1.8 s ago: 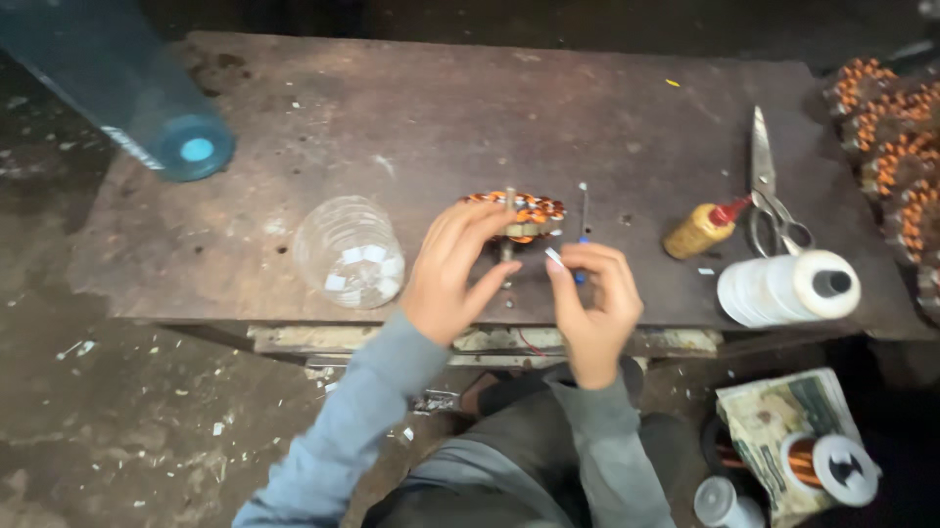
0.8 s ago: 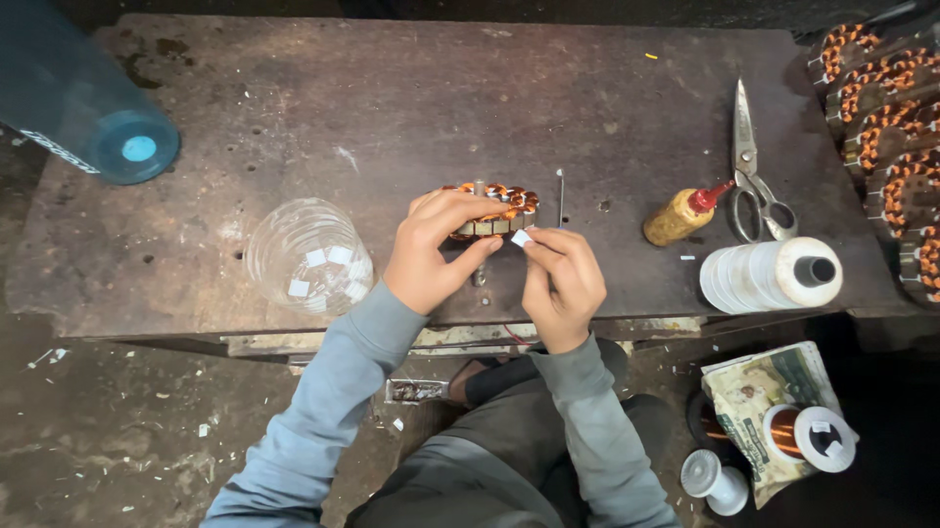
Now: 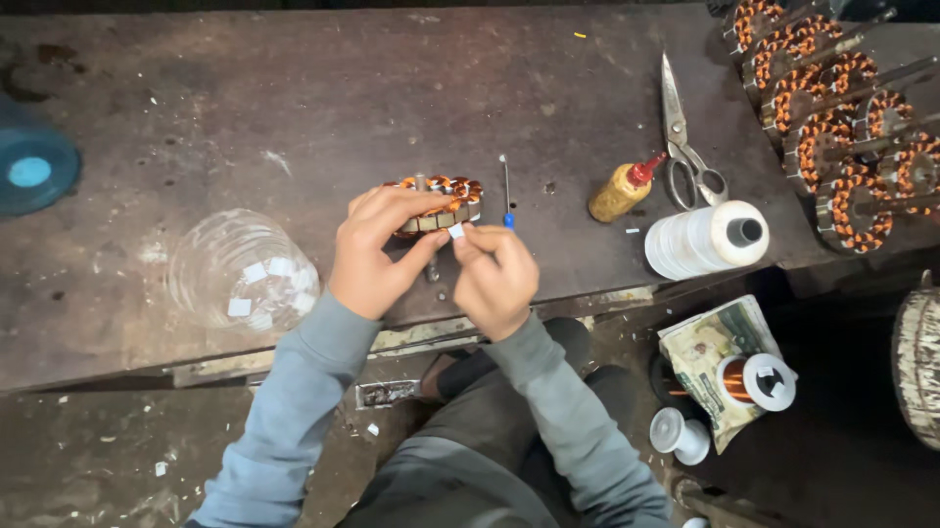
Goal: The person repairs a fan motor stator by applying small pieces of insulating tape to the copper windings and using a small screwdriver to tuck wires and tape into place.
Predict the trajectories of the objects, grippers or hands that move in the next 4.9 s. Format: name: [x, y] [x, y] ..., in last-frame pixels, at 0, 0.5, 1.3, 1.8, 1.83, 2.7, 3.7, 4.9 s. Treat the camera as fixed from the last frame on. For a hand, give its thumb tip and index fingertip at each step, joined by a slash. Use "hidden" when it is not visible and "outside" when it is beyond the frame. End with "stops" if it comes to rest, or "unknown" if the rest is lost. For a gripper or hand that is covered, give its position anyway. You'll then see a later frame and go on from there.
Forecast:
small blue-handled screwdriver: [508, 210] [508, 210] [508, 210] [508, 210] [508, 210] [508, 210] [508, 210] [521, 226]
small white insulation piece: [455, 230] [451, 228] [447, 232] [448, 238] [449, 236] [455, 222] [438, 208] hidden
right hand: [465, 242]/[459, 238] [463, 242]/[456, 236] [458, 257]/[443, 242] [467, 266]/[444, 245] [468, 265]/[444, 244] [460, 246]/[447, 228] [445, 228]/[445, 176] [520, 231]/[536, 245]

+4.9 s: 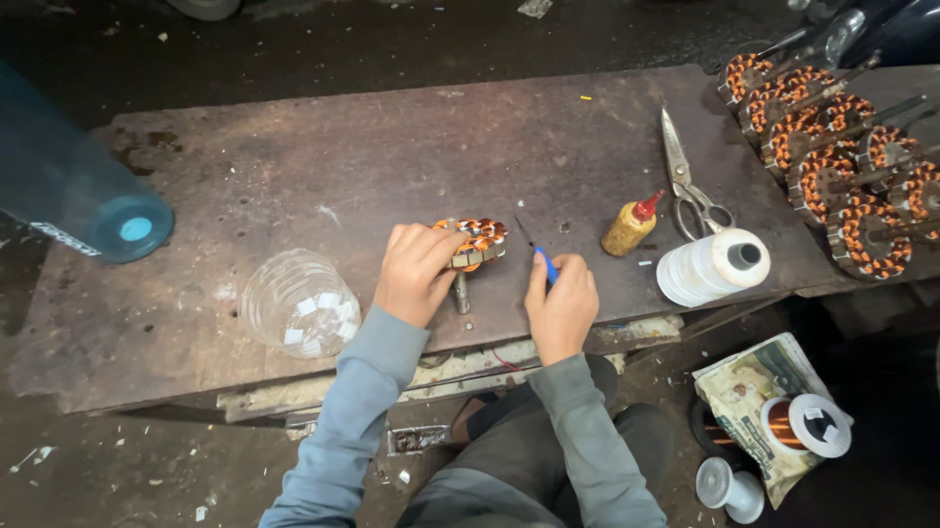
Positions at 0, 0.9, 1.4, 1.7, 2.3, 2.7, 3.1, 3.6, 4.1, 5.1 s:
small blue-handled screwdriver: [539, 254] [542, 282] [516, 288] [520, 291] [565, 284] [541, 269] [532, 292] [575, 271] [522, 267] [512, 245]
left hand: [453, 268]/[464, 234] [455, 291]/[471, 235] [470, 269]/[466, 236] [470, 266]/[466, 236] [471, 265]/[467, 237] [469, 262]/[461, 235] [473, 260]/[463, 233] [348, 259]/[335, 231] [307, 308]/[317, 295] [402, 332]/[399, 335]
right hand: [538, 258]/[554, 270] [545, 281]/[569, 271] [512, 292]/[539, 286] [520, 298]/[550, 296] [572, 288]/[602, 283] [548, 269]/[569, 263] [537, 293]/[561, 293] [574, 268]/[588, 264] [543, 274]/[539, 267] [477, 329]/[474, 317]

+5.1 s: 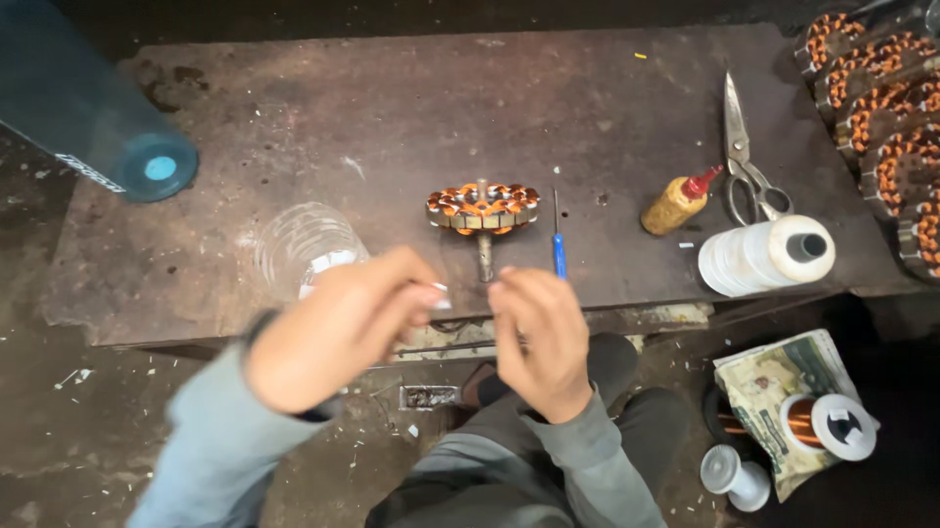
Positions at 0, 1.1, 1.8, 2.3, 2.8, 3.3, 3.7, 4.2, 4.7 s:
small white insulation piece: [441, 298] [531, 248] [513, 233] [511, 230] [506, 228] [507, 227] [507, 224] [511, 232] [514, 224]
left hand: [425, 299]/[421, 302] [482, 237]/[482, 228] [494, 233]/[497, 201] [493, 235]/[498, 201] [492, 234]/[499, 200] [495, 232]/[498, 200] [494, 232]/[500, 199] [491, 241]/[503, 204] [492, 242]/[501, 205]
right hand: [504, 302]/[502, 289] [537, 253]/[548, 251] [525, 240]/[525, 238] [522, 242]/[518, 239] [515, 243]/[507, 234] [513, 245]/[505, 229] [512, 244]/[505, 228] [525, 255]/[512, 234] [514, 249]/[508, 231]

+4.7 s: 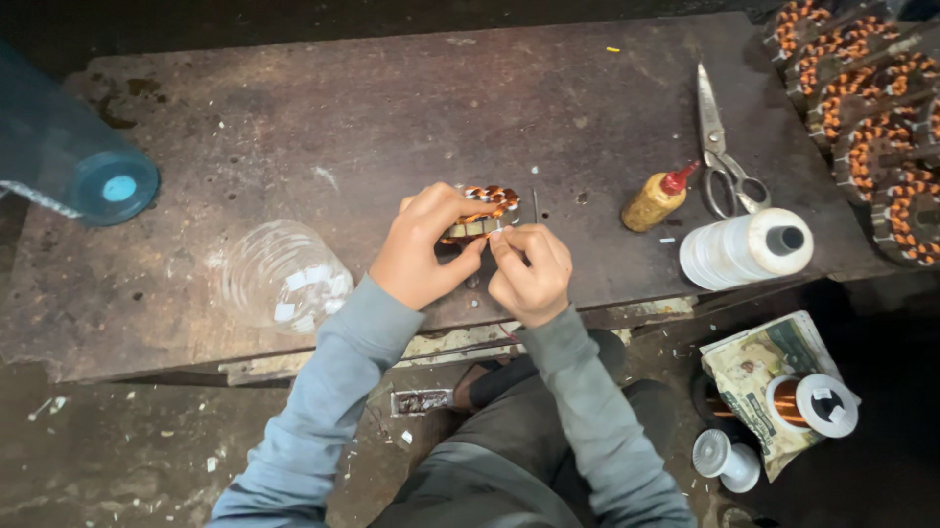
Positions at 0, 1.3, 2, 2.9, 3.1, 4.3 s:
small blue-handled screwdriver: [535, 210] [535, 210] [535, 210] [535, 210] [535, 210] [556, 246]
left hand: [479, 248]/[487, 210] [496, 241]/[482, 202] [483, 239]/[482, 204] [496, 232]/[476, 202] [497, 232]/[477, 201] [463, 238]/[457, 198]
right hand: [502, 253]/[495, 236] [481, 250]/[494, 190] [498, 228]/[491, 191] [483, 240]/[495, 193] [479, 240]/[495, 193] [543, 252]/[557, 254]

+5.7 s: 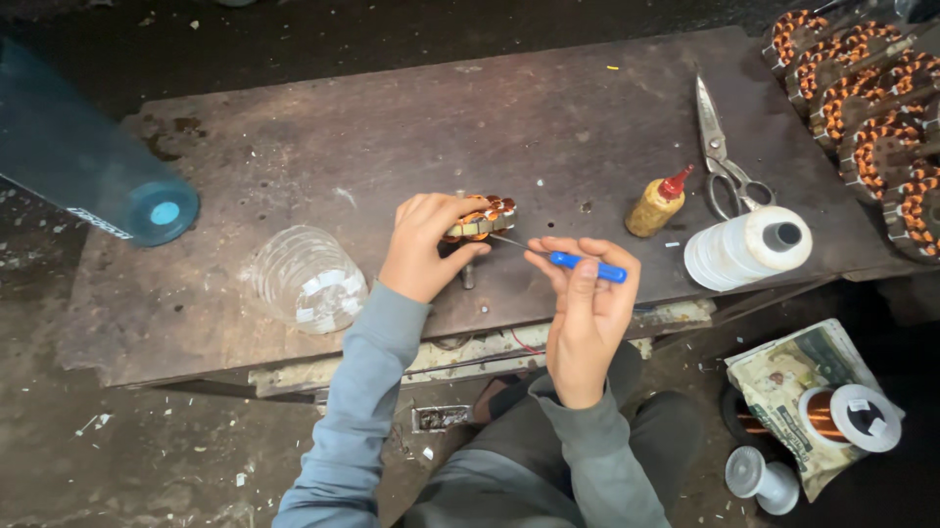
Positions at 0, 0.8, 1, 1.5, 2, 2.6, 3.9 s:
small blue-handled screwdriver: [564, 260] [515, 270] [523, 277] [540, 277] [571, 274] [568, 250] [607, 252]
left hand: [489, 250]/[481, 201] [483, 250]/[474, 216] [484, 249]/[473, 217] [488, 249]/[476, 215] [488, 243]/[474, 210] [488, 244]/[473, 212] [294, 237]/[307, 219]
right hand: [588, 263]/[588, 243] [516, 270]/[538, 253] [523, 276]/[557, 270] [538, 275]/[575, 275] [565, 270]/[597, 262] [566, 243]/[591, 237] [574, 244]/[588, 240]

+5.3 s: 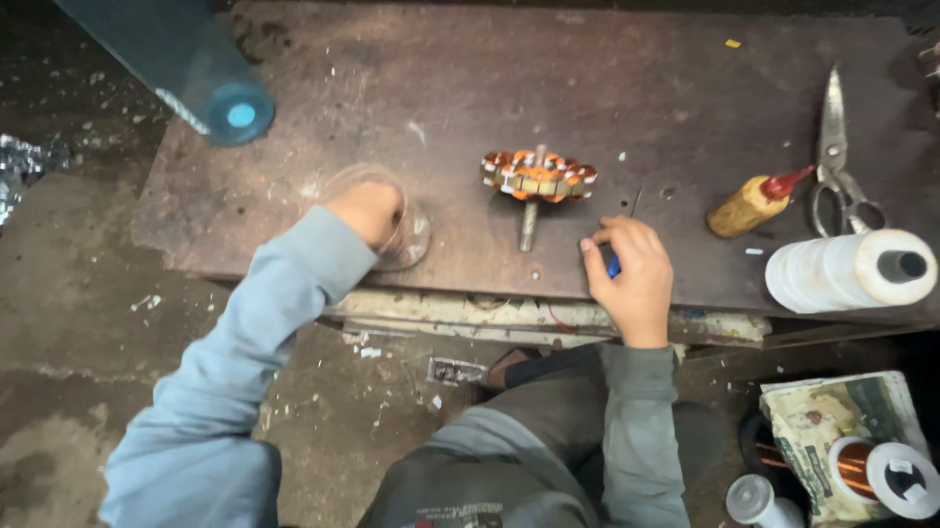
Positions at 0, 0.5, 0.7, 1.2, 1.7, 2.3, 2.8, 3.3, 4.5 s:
small white insulation piece: hidden [383, 200] [420, 198] [533, 268] [559, 246] [589, 217] [580, 202] [572, 201] [569, 194]
left hand: [395, 232]/[397, 218] [374, 214]/[387, 186] [422, 219]/[427, 200] [529, 254]/[544, 231] [556, 230]/[563, 214] [549, 207]/[546, 161] [556, 201]/[561, 169] [556, 198]/[562, 167] [544, 203]/[565, 165]
right hand: [586, 242]/[599, 241] [597, 245]/[609, 239] [603, 250]/[614, 235] [539, 276]/[544, 264] [569, 248]/[572, 239] [596, 225]/[602, 220] [589, 212]/[592, 209] [579, 207]/[582, 205] [567, 202]/[568, 192]

